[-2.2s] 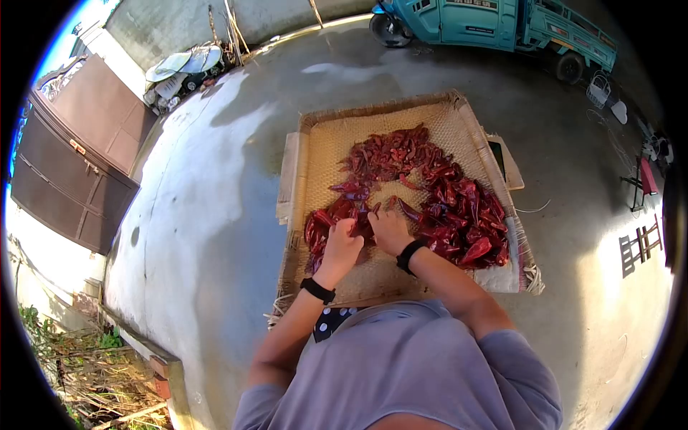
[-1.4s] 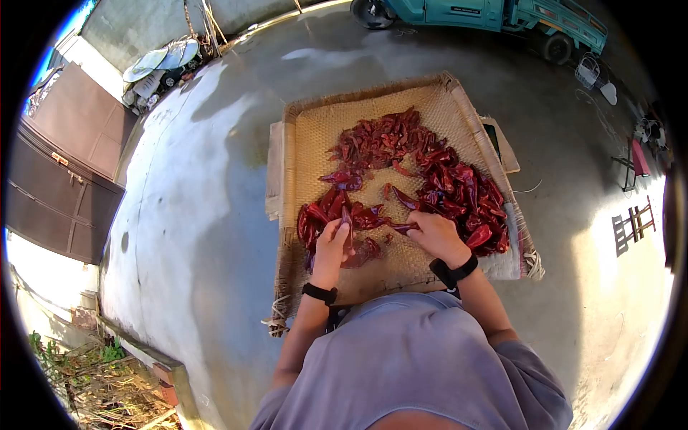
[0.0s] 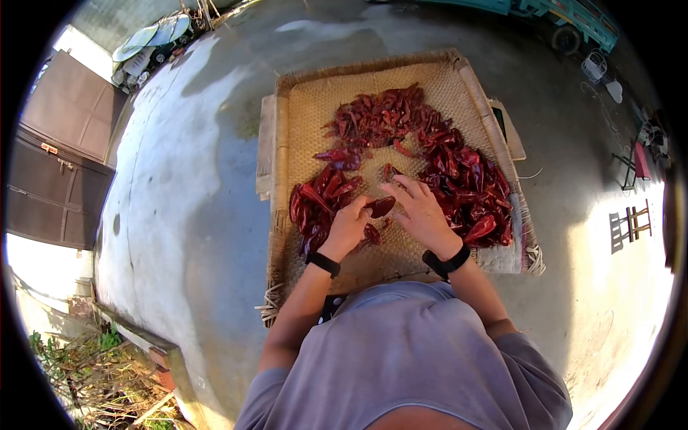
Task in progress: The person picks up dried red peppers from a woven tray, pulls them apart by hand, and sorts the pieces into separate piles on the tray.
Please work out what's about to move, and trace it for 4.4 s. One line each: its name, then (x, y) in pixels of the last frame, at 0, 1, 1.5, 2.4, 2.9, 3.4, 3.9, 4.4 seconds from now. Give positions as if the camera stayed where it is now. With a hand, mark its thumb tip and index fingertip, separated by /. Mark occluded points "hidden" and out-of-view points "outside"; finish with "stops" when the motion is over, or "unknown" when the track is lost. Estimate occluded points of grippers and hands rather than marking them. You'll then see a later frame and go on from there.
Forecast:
glossy purplish dried pepper: (334, 156) (334, 156) (341, 160) (354, 170) (304, 217) hidden hidden hidden
slender dried red pepper: hidden hidden hidden hidden hidden (370, 239) (369, 267) hidden
left hand: (369, 211)/(372, 202) (386, 216)/(385, 214) (342, 171)/(331, 149) (350, 180)/(348, 163) (317, 223)/(320, 227) (374, 258)/(373, 260) (336, 318)/(339, 306) (361, 268)/(371, 259)
right hand: (398, 211)/(390, 191) (399, 225)/(390, 203) (465, 190)/(477, 163) (405, 203)/(404, 177) (429, 202)/(425, 180) (374, 248)/(364, 222) (377, 265)/(376, 254) (470, 200)/(473, 187)

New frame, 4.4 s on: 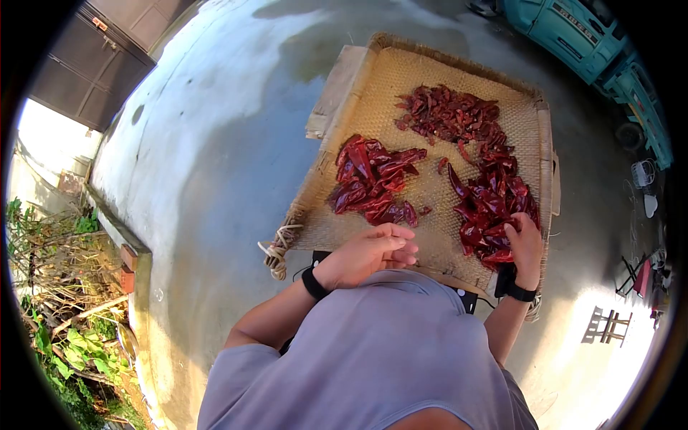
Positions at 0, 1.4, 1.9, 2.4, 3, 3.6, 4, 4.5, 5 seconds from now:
long dried red pepper: (409, 157) (411, 156) (447, 187) hidden hidden hidden hidden hidden hidden
broad dried red pepper: hidden hidden hidden hidden hidden hidden (400, 182) (431, 192) hidden
left hand: (401, 241)/(412, 236) (399, 166)/(396, 145) (431, 186)/(429, 180) (391, 170)/(397, 149) (423, 190)/(430, 175) (441, 198)/(439, 192) (394, 187)/(393, 173) (421, 195)/(422, 184) (384, 157)/(387, 139)
right hand: (509, 225)/(515, 215) (521, 210)/(530, 196) (462, 197)/(470, 173) (516, 209)/(522, 197) (448, 204)/(447, 182) (454, 200)/(459, 185) (512, 197)/(513, 189) (464, 203)/(471, 185) (517, 205)/(523, 192)

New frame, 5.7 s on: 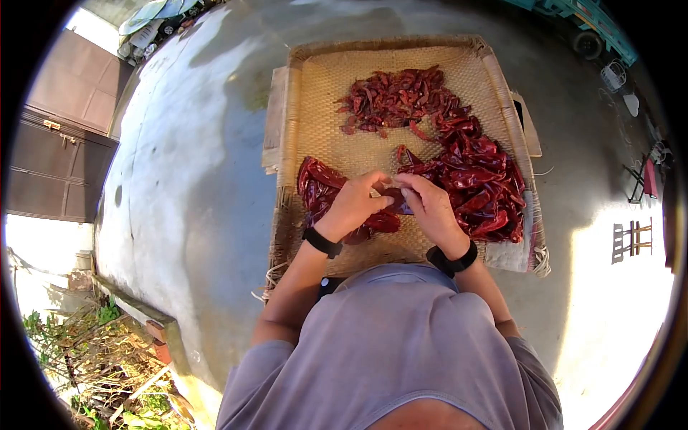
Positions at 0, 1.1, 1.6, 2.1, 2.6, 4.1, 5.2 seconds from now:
dried red pepper: hidden (374, 204) (389, 203) hidden hidden hidden hidden
slender dried red pepper: hidden hidden hidden hidden hidden (352, 225) (383, 222)
left hand: (389, 202)/(384, 183) (372, 212)/(372, 194) (382, 210)/(376, 195) (385, 206)/(383, 196) (395, 220)/(393, 205) (330, 212)/(323, 197) (378, 233)/(377, 220)
right hand: (406, 193)/(400, 175) (484, 165)/(482, 153) (423, 195)/(420, 178) (475, 173)/(477, 158) (425, 196)/(422, 187) (466, 175)/(465, 161) (408, 221)/(402, 201)

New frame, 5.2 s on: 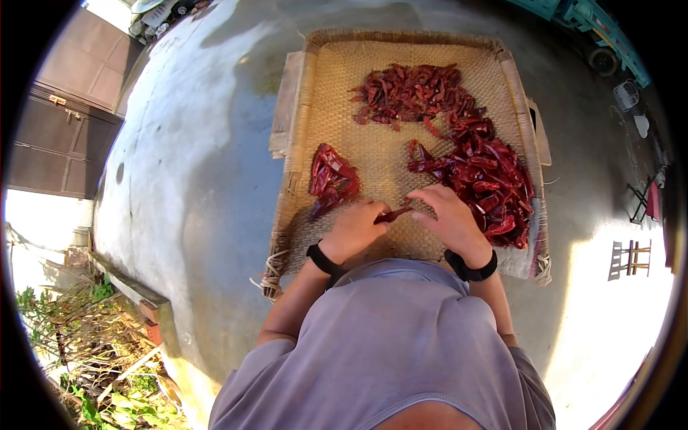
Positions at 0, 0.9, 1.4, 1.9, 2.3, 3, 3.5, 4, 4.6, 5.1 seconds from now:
broad dried red pepper: (326, 203) (379, 208) (409, 211) hidden hidden hidden hidden hidden hidden hidden
left hand: (385, 227)/(384, 213) (334, 204)/(330, 194) (377, 204)/(375, 195) (391, 219)/(393, 208) (346, 184)/(345, 159) (349, 190)/(350, 182) (382, 219)/(380, 211) (397, 204)/(394, 200) (340, 191)/(331, 171) (380, 214)/(381, 198)
right hand: (417, 216)/(413, 196) (443, 195)/(441, 186) (412, 213)/(410, 191) (421, 204)/(423, 178) (439, 195)/(436, 185) (417, 204)/(414, 185) (433, 200)/(430, 190) (399, 218)/(400, 198) (442, 192)/(442, 181) (395, 209)/(390, 183)

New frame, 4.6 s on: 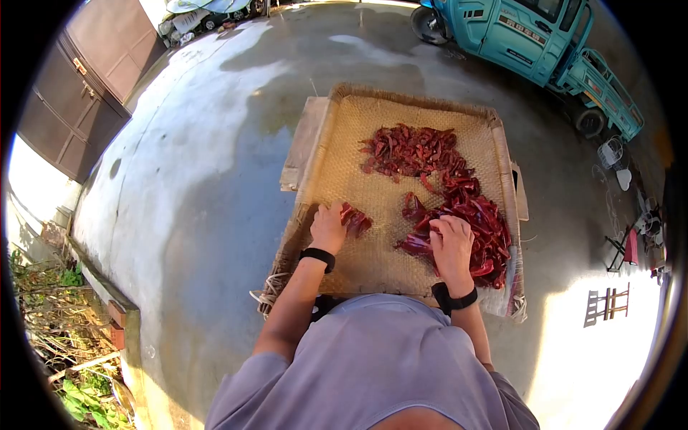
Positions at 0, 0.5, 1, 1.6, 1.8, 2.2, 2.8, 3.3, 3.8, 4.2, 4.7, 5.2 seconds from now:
small dried red pepper: hidden hidden hidden (372, 223) (373, 222) (350, 182) (371, 191) stops
thin curved dried red pepper: hidden hidden hidden hidden hidden hidden (413, 207) (346, 174) (350, 163) (353, 154) (368, 176) (368, 176)
slender dried red pepper: hidden hidden hidden hidden hidden hidden hidden (427, 228) (421, 229) (417, 228) (399, 239) (347, 195)
left hand: (342, 228)/(336, 209) (379, 248)/(381, 236) (348, 232)/(340, 218) (362, 242)/(362, 225) (362, 248)/(364, 232) (353, 210)/(347, 194) (408, 214)/(406, 203) (345, 182)/(343, 181) (365, 213)/(357, 215) (355, 170)/(345, 165) (388, 250)/(390, 237) (369, 221)/(371, 206)
right hand: (434, 233)/(435, 224) (395, 244)/(393, 221) (435, 222)/(432, 214) (419, 241)/(420, 236) (440, 239)/(441, 232) (451, 229)/(451, 222) (441, 247)/(440, 233) (437, 237)/(438, 229) (431, 239)/(431, 230) (427, 238)/(428, 230) (403, 244)/(402, 237) (428, 234)/(432, 220)

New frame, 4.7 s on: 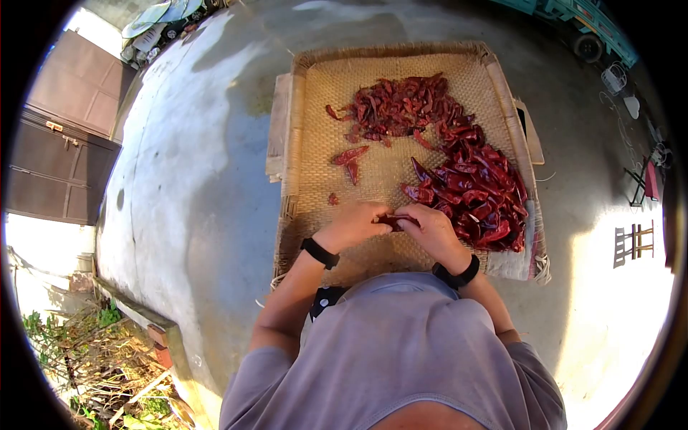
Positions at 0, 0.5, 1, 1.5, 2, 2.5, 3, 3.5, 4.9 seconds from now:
long pointed dried red pepper: (421, 172) (421, 172) (421, 172) (421, 172) (421, 172) (421, 172) (421, 172) (421, 172) (387, 188)
slender dried red pepper: (393, 219) (331, 178) (332, 180) (332, 180) hidden hidden hidden hidden hidden
wrinkled dried red pepper: hidden hidden hidden hidden (410, 219) (405, 219) (398, 217) (329, 220) hidden
left hand: (387, 230)/(388, 213) (363, 200)/(362, 182) (381, 216)/(376, 193) (400, 226)/(406, 203) (343, 202)/(328, 185) (394, 229)/(387, 218) (387, 222)/(379, 213) (326, 219)/(321, 206) (354, 209)/(351, 188)
right hand: (401, 222)/(399, 214) (431, 202)/(433, 185) (424, 221)/(425, 201) (424, 222)/(425, 213) (429, 214)/(428, 200) (416, 219)/(423, 210) (404, 218)/(408, 210) (427, 190)/(420, 178) (400, 203)/(397, 187)

